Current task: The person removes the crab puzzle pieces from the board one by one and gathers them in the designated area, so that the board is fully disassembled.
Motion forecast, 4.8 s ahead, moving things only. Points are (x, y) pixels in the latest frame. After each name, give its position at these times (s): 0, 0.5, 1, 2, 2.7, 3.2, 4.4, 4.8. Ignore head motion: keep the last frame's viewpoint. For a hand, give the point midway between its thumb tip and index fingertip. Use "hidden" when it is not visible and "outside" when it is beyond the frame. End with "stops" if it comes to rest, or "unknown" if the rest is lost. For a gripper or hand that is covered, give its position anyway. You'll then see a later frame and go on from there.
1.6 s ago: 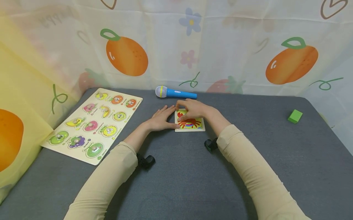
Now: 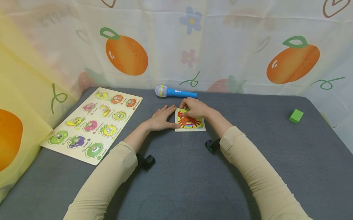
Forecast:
jigsaw piece with red crab claw: (181, 113) (181, 112) (182, 112) (182, 111) (187, 106) (201, 103) (213, 102) (212, 103)
right hand: (178, 112) (178, 112) (178, 111) (179, 108) (185, 103) (199, 100) (210, 100) (210, 101)

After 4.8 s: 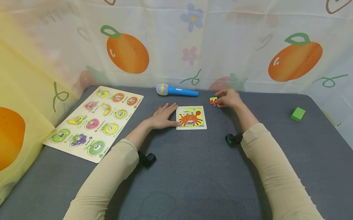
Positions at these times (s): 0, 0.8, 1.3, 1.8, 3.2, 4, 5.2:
right hand: (211, 99) (212, 100) (212, 99) (206, 96) (183, 111) stops

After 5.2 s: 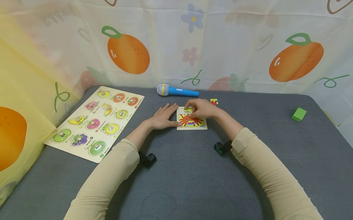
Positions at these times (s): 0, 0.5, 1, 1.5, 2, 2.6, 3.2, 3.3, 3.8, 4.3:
yellow-green jigsaw piece with crab eyes: (189, 111) (190, 110) (190, 110) (190, 109) (191, 108) (196, 102) (206, 95) (210, 93) (217, 93) (222, 95)
right hand: (183, 113) (183, 113) (184, 114) (186, 108) (188, 107) (193, 100) (205, 94) (207, 93) (216, 91) (221, 93)

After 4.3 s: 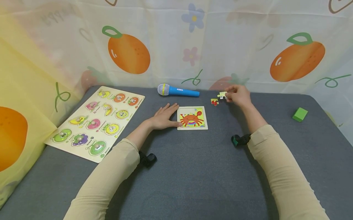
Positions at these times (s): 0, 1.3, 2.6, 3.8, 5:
right hand: (221, 92) (223, 98) (221, 94) (194, 112) (193, 115)

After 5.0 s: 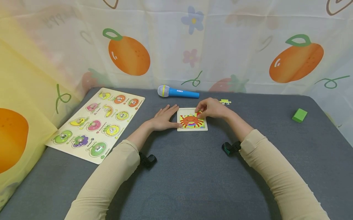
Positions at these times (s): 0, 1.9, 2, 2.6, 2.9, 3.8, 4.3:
jigsaw piece with red crab claw: (199, 113) (198, 110) (198, 109) (200, 106) (203, 104) (219, 98) (234, 97)
right hand: (193, 116) (192, 111) (192, 110) (195, 104) (198, 102) (215, 96) (228, 95)

